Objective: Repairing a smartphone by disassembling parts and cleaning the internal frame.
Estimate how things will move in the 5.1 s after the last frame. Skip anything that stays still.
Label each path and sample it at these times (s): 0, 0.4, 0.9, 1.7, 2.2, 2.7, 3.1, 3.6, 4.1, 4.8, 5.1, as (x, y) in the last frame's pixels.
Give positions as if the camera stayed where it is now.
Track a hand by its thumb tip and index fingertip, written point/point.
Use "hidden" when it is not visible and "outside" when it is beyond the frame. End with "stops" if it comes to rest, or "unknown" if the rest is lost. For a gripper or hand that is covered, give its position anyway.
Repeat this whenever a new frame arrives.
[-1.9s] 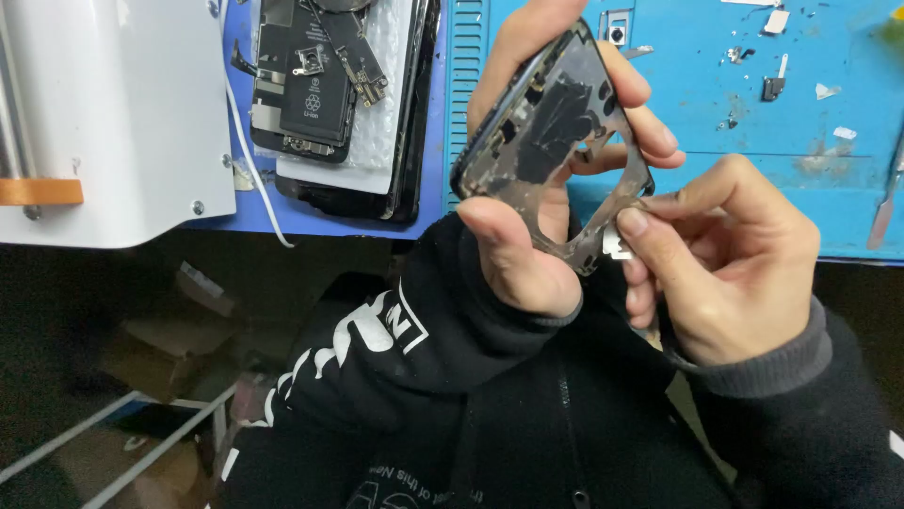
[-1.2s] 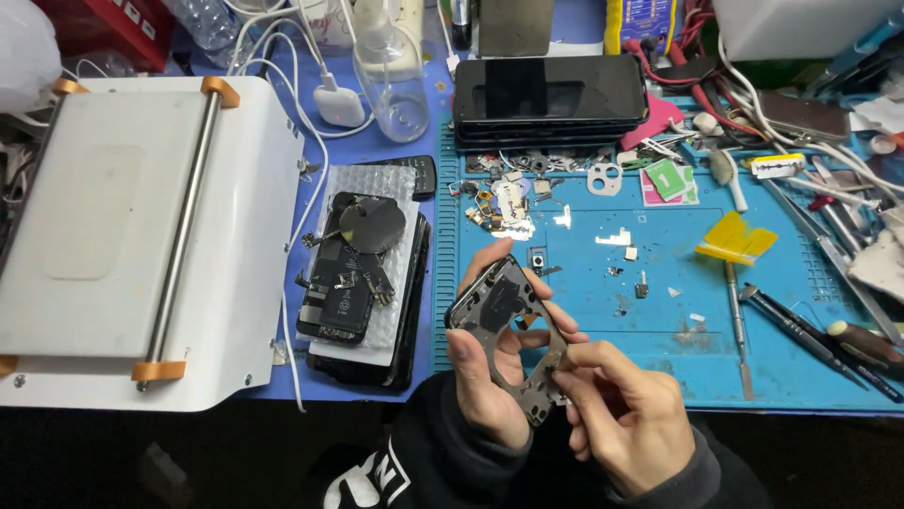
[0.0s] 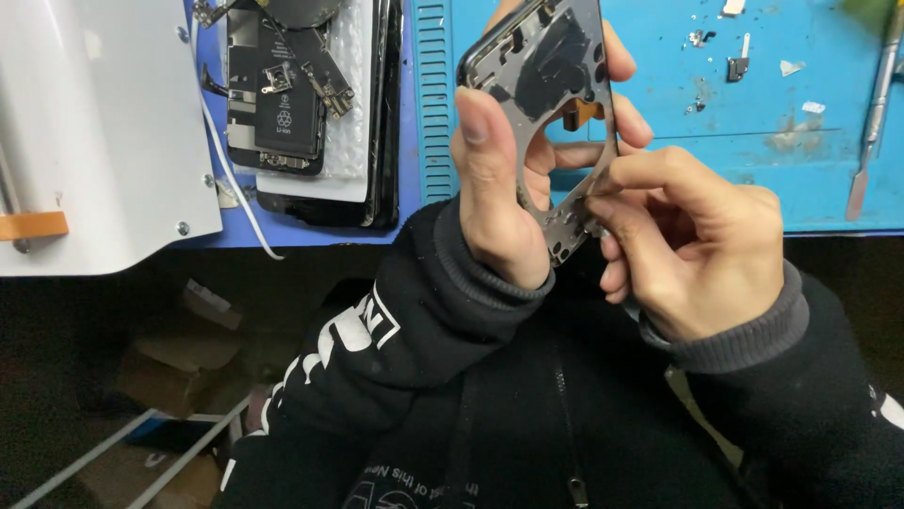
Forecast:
phone housing frame: (548, 120) (541, 129) (543, 131) (516, 116) (516, 117) (517, 118) (524, 125) (525, 127) (531, 132) (544, 155) (538, 130)
razor blade: (596, 226) (598, 228) (596, 229) (769, 163) (707, 200) (652, 234) (650, 239) (661, 240) hidden hidden hidden
left hand: (448, 115)/(569, 73) (453, 149)/(583, 80) (445, 213)/(574, 44) (383, 88)/(560, 74) (365, 84)/(535, 63) (359, 125)/(534, 76) (370, 128)/(527, 77) (406, 116)/(513, 66) (413, 121)/(463, 41) (515, 210)/(438, 50) (478, 166)/(445, 43)
right hand: (599, 201)/(598, 196) (606, 204)/(609, 194) (604, 203)/(608, 194) (812, 166)/(797, 170) (726, 225)/(706, 227) (621, 230)/(605, 244) (616, 230)/(609, 250) (669, 211)/(631, 230) (658, 211)/(637, 226) (609, 229)/(596, 216) (643, 221)/(621, 199)

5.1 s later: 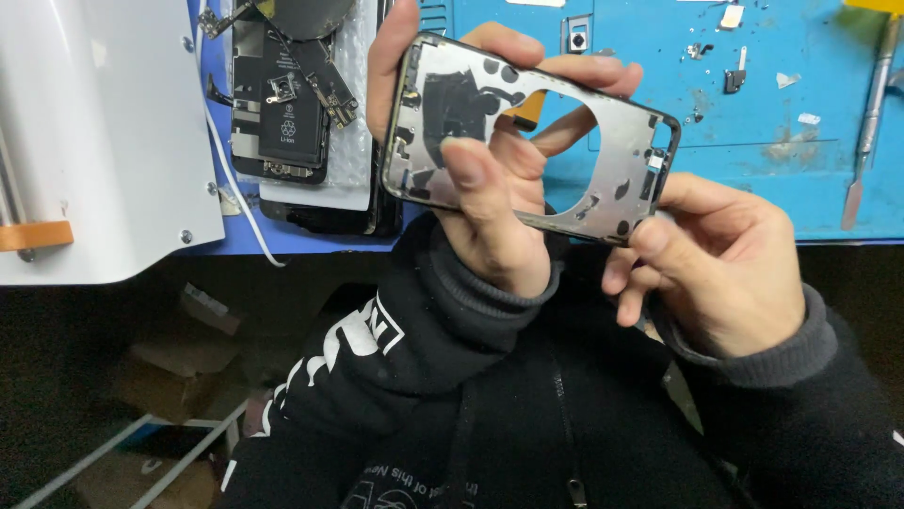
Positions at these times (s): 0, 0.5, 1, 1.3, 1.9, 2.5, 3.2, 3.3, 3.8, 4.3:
phone housing frame: (528, 139) (526, 144) (597, 105) (594, 110) (597, 100) (623, 257) (623, 259) (624, 252) (625, 275) (620, 276)
razor blade: hidden hidden hidden hidden (766, 189) (822, 148) (835, 162) (839, 157) (864, 186) (879, 197)
left hand: (464, 182)/(431, 54) (545, 122)/(423, 56) (592, 138)/(554, 33) (638, 189)/(634, 207) (636, 188)/(650, 146) (643, 197)/(667, 158) (635, 176)/(637, 127) (634, 166)/(632, 126) (638, 174)/(637, 136) (630, 184)/(639, 141)
right hand: (638, 227)/(616, 205) (676, 207)/(645, 194) (730, 185)/(704, 163) (751, 177)/(722, 150) (717, 189)/(718, 137) (719, 172)/(756, 134) (705, 258)/(729, 136) (700, 244)/(750, 128) (755, 181)/(744, 135) (770, 161)/(748, 146)

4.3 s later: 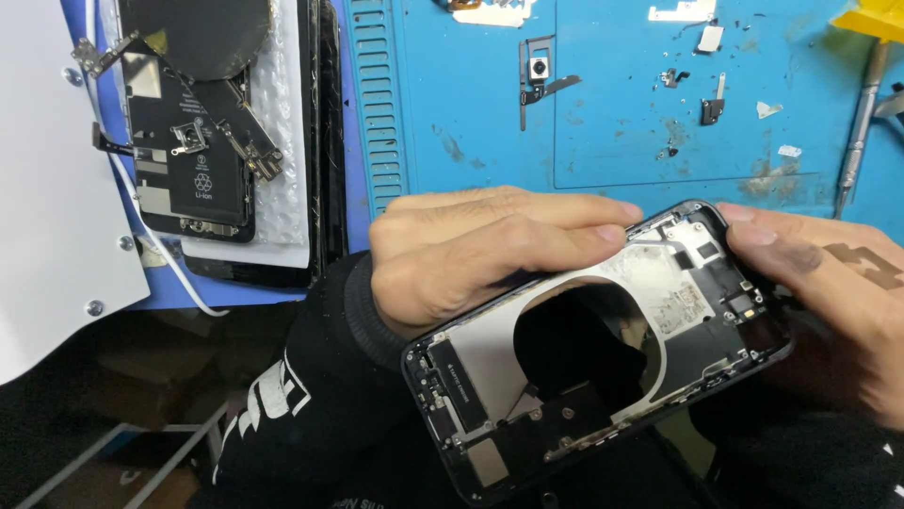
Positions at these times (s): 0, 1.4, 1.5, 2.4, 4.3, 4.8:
phone housing frame: (593, 353) (568, 380) (570, 380) (573, 374) (601, 392) (607, 389)
razor blade: (864, 264) (821, 262) (827, 265) (842, 275) hidden hidden
left hand: (602, 288)/(611, 244) (601, 300)/(606, 252) (599, 301)/(603, 256) (599, 315)/(589, 240) (612, 340)/(608, 266) (623, 336)/(611, 266)
right hand: (753, 220)/(730, 188) (719, 281)/(713, 229) (716, 245)/(724, 199) (742, 253)/(721, 233) unknown

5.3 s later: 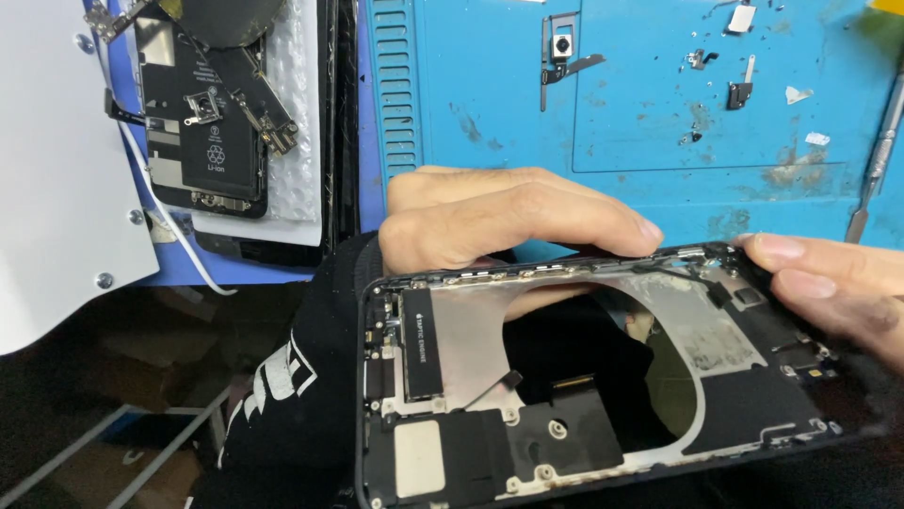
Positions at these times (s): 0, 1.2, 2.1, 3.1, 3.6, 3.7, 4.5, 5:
phone housing frame: (607, 375) (605, 392) (609, 393) (618, 396) (622, 404) (631, 406) (636, 408) (646, 408)
left hand: (624, 304)/(626, 249) (598, 321)/(612, 261) (603, 317)/(612, 256) (601, 315)/(617, 257) (592, 321)/(623, 262) (616, 331)/(615, 267) (612, 311)/(605, 263) (603, 314)/(612, 270)
right hand: (836, 264)/(793, 258) (761, 292)/(741, 273) (773, 286)/(747, 269) (771, 257)/(738, 257) (867, 273)/(822, 281) (794, 269)/(759, 280) (845, 286)/(809, 277) (821, 300)/(785, 316)

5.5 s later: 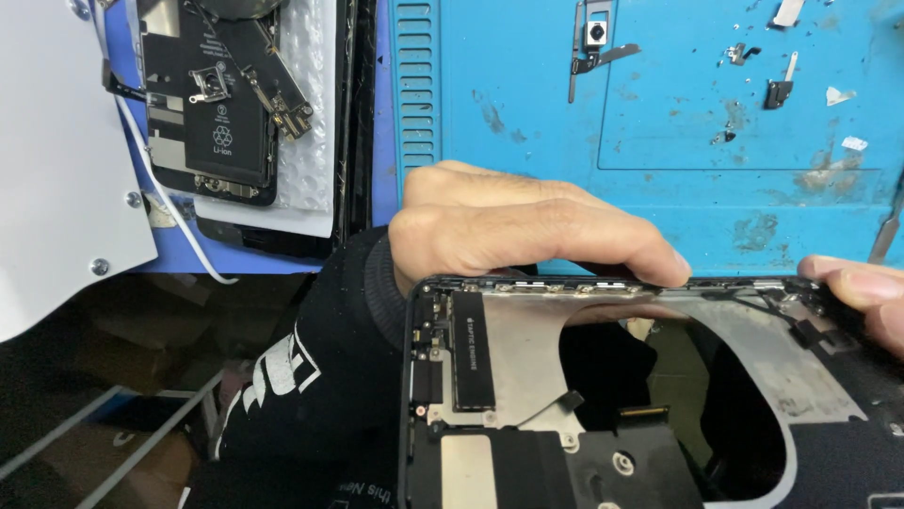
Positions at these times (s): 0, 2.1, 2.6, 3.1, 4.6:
left hand: (646, 320)/(650, 267) (626, 327)/(655, 277) (641, 324)/(650, 273) stops
right hand: (877, 307)/(831, 284) (859, 302)/(809, 301) unknown

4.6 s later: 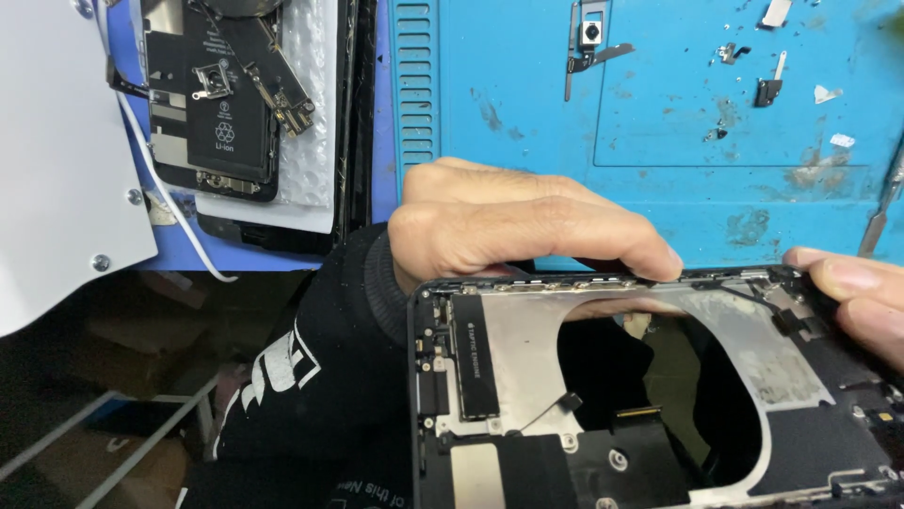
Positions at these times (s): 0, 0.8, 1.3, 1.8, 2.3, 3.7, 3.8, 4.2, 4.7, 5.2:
phone housing frame: (658, 402) (647, 387) (648, 379) (624, 368) (616, 339) (594, 378) (595, 374) (635, 271) (620, 90) (605, 110)
razor blade: hidden hidden hidden hidden (891, 323) (849, 299) (852, 301) (819, 274) (823, 223) (810, 226)
left hand: (644, 324)/(645, 268) (633, 306)/(642, 258) (642, 311)/(650, 262) (656, 307)/(657, 244) (668, 277)/(668, 189) (650, 283)/(662, 239) (648, 291)/(659, 243) (669, 280)/(673, 237) (665, 225)/(711, 79) (691, 224)/(726, 104)
right hand: (836, 290)/(800, 262) (839, 300)/(807, 258) (831, 290)/(799, 246) (812, 297)/(782, 254) (802, 281)/(771, 238) (766, 309)/(743, 256) (760, 316)/(741, 264) (692, 276)/(747, 223) (750, 222)/(750, 186) (740, 231)/(739, 195)

